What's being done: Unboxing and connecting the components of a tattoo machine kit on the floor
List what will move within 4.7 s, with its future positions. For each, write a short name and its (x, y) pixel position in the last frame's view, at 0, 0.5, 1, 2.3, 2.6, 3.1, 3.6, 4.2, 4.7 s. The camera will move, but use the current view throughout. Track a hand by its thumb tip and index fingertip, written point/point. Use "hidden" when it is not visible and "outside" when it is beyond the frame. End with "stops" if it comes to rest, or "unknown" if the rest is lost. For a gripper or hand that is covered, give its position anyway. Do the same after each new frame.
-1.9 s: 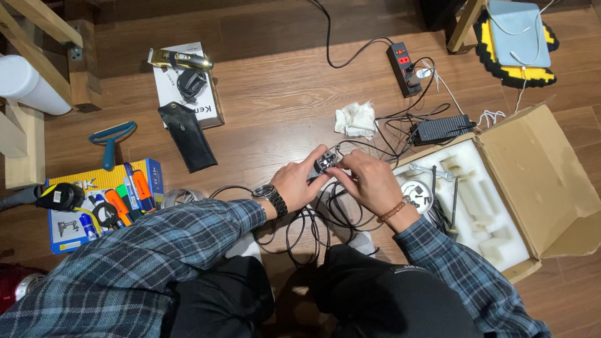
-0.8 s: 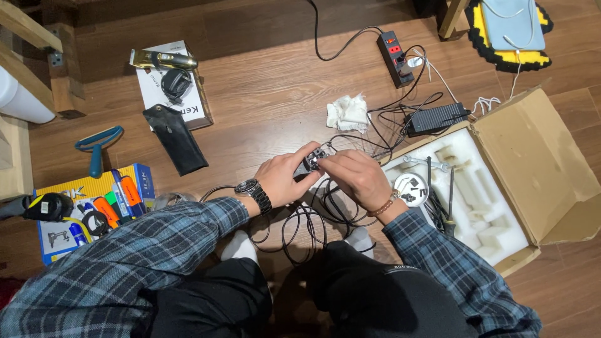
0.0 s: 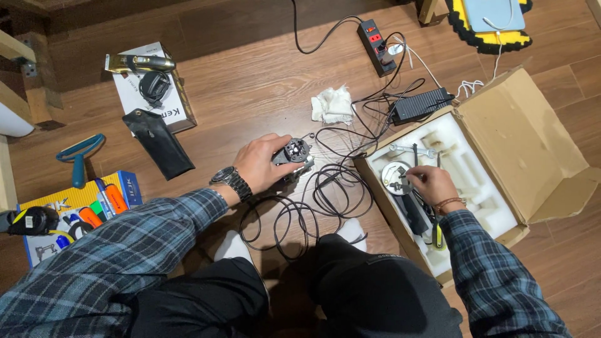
grey and black machine with round open head and blue handle: (290, 154) (292, 162) (294, 167) (291, 170) (289, 175) stops
small dark metal bracket: (397, 185) (397, 185) (397, 185) (402, 184) (402, 182) (350, 148) (301, 146) stops
left hand: (298, 165)/(289, 139) (301, 174)/(296, 146) (301, 181)/(299, 151) (270, 179)/(294, 152) (277, 135)/(282, 119) (288, 130)/(292, 121) (294, 146)/(298, 139) (293, 155)/(295, 139) (297, 143)/(296, 132)
right hand: (410, 178)/(407, 175) (403, 181)/(403, 178) (425, 165)/(422, 163) (409, 190)/(406, 181) (407, 188)/(406, 183) (359, 153)/(352, 154) (314, 150)/(311, 153) (312, 154)/(307, 148) (310, 154)/(304, 150)

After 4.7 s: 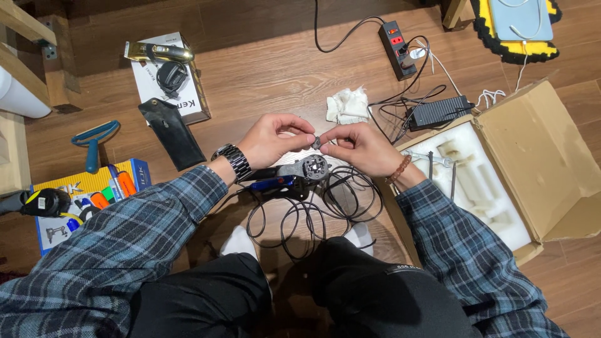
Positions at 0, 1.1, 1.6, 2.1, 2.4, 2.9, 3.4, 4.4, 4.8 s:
small dark metal bracket: (316, 143) (312, 142) (314, 154) (313, 158) stops
left hand: (312, 141)/(312, 129) (305, 131)/(307, 136) (303, 155)/(306, 147) (305, 158)/(307, 150) (305, 161)/(307, 153) (302, 156)/(306, 153) (304, 162)/(307, 155) (308, 162)/(309, 153) (303, 161)/(306, 155)
right hand: (325, 153)/(319, 148) (325, 152)/(319, 146) (326, 160)/(318, 157) (326, 165)/(316, 156) (327, 165)/(317, 156) (326, 164)/(316, 157) (326, 166)/(318, 160) (345, 160)/(336, 146) (349, 158)/(342, 155)

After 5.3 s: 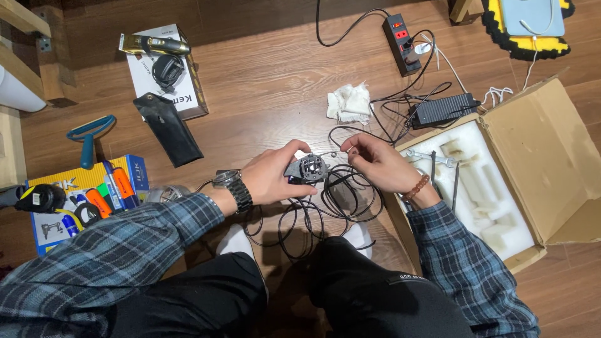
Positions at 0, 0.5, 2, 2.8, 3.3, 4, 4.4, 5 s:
left hand: (312, 194)/(308, 153) (300, 164)/(300, 163) (297, 163)/(300, 165) (300, 164)/(301, 165) (298, 164)/(301, 165) (300, 164)/(302, 165) (300, 164)/(301, 165) (302, 163)/(305, 161)
right hand: (353, 160)/(343, 153) (346, 163)/(341, 156) (326, 167)/(319, 163) (329, 163)/(323, 162) (324, 166)/(318, 163) (349, 160)/(331, 153) (333, 148)/(325, 139) (319, 142)/(319, 129)

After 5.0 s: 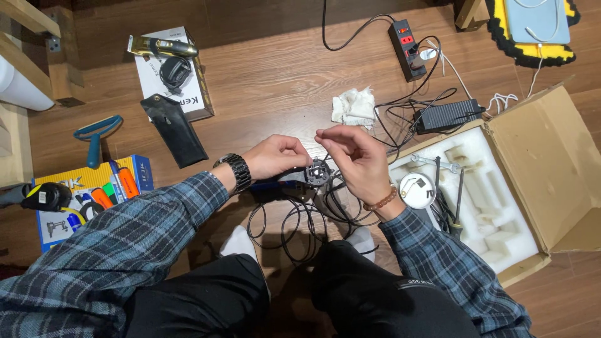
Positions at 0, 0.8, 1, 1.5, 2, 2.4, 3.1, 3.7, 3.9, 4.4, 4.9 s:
left hand: (306, 164)/(309, 162) (309, 163)/(313, 155) (312, 156)/(319, 147) (320, 159)/(323, 153) (320, 166)/(319, 161) (318, 164)/(317, 161) (314, 161)/(320, 153) stops
right hand: (324, 142)/(324, 129) (329, 140)/(329, 132) (335, 137)/(337, 128) (330, 140)/(331, 132) (323, 158)/(312, 153) (341, 162)/(312, 159) (342, 170)/(328, 166) (328, 162)/(321, 157) (335, 161)/(329, 157) (339, 168)/(332, 166) (328, 160)/(323, 156)

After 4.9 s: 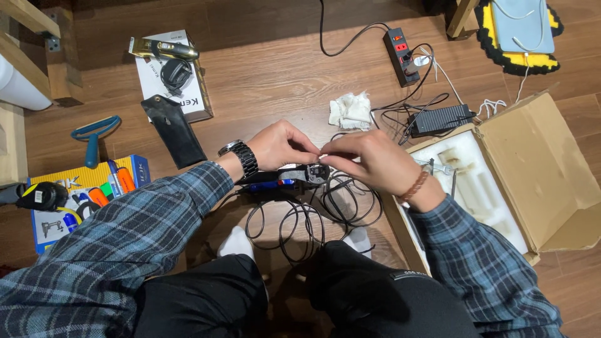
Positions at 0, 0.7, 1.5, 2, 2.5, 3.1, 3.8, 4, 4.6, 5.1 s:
right hand: (329, 159)/(324, 156) (333, 171)/(330, 171) (335, 161)/(329, 157) (332, 169)/(326, 164) (335, 168)/(328, 165) (342, 172)/(326, 164) (337, 163)/(326, 160) (333, 161)/(327, 156) (333, 174)/(330, 165) (331, 163)/(325, 156)

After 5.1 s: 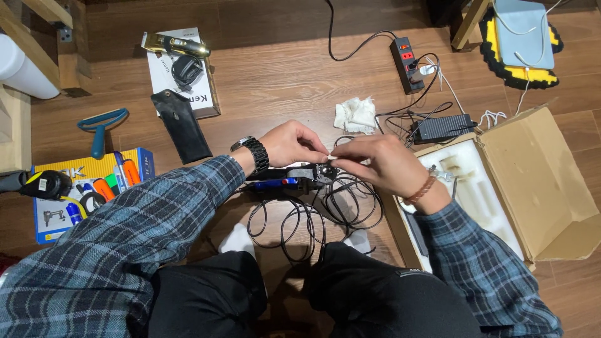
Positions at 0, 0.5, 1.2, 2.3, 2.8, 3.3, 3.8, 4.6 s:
left hand: (324, 164)/(327, 155) (323, 162)/(327, 154) (323, 163)/(328, 155) (323, 162)/(327, 154) (322, 162)/(327, 153) (321, 162)/(325, 156) (323, 186)/(319, 158) (325, 185)/(322, 157)
right hand: (341, 162)/(334, 155) (347, 166)/(339, 161) (352, 161)/(343, 157) (354, 159)/(347, 154) (347, 161)/(349, 158) (343, 163)/(345, 156) stops

